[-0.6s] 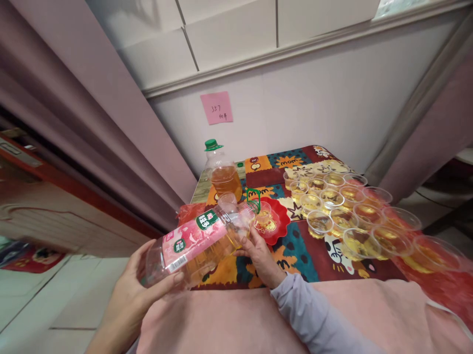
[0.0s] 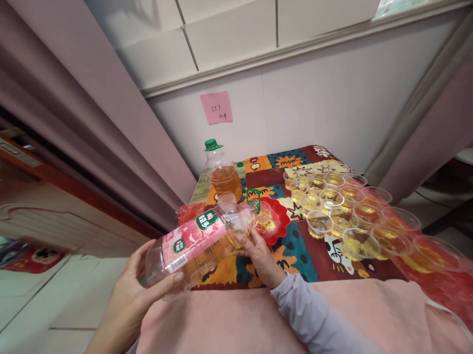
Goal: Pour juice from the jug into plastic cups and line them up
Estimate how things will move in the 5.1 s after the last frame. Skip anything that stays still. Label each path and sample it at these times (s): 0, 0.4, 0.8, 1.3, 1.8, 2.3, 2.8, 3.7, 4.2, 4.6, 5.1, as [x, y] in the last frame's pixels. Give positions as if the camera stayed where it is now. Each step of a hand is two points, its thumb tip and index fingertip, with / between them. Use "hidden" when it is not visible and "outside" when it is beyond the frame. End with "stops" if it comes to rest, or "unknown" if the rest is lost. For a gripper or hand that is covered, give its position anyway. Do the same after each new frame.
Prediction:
clear juice jug with pink label: [200, 245] [200, 245] [209, 250] [203, 253] [201, 256] [198, 255] [199, 249] [197, 250] [199, 249] [201, 252] [203, 254]
clear plastic cup: [263, 214] [263, 214] [263, 214] [263, 214] [261, 217] [265, 198] [328, 245] [331, 251] [327, 254] hidden hidden
left hand: [181, 264]/[160, 240] [181, 267]/[163, 243] [195, 288]/[179, 254] [187, 298]/[173, 263] [186, 303]/[175, 265] [187, 300]/[175, 263] [189, 298]/[177, 261] [189, 297]/[176, 262] [187, 297]/[175, 263] [187, 300]/[175, 265] [187, 303]/[175, 265]
right hand: [239, 236]/[236, 222] [238, 237]/[237, 220] [229, 252]/[240, 217] [236, 250]/[236, 224] [260, 221]/[252, 200] [270, 203]/[257, 180] [329, 249]/[314, 226] [326, 251]/[317, 234] [319, 248]/[306, 226] [235, 210]/[233, 204] [227, 208]/[228, 203]

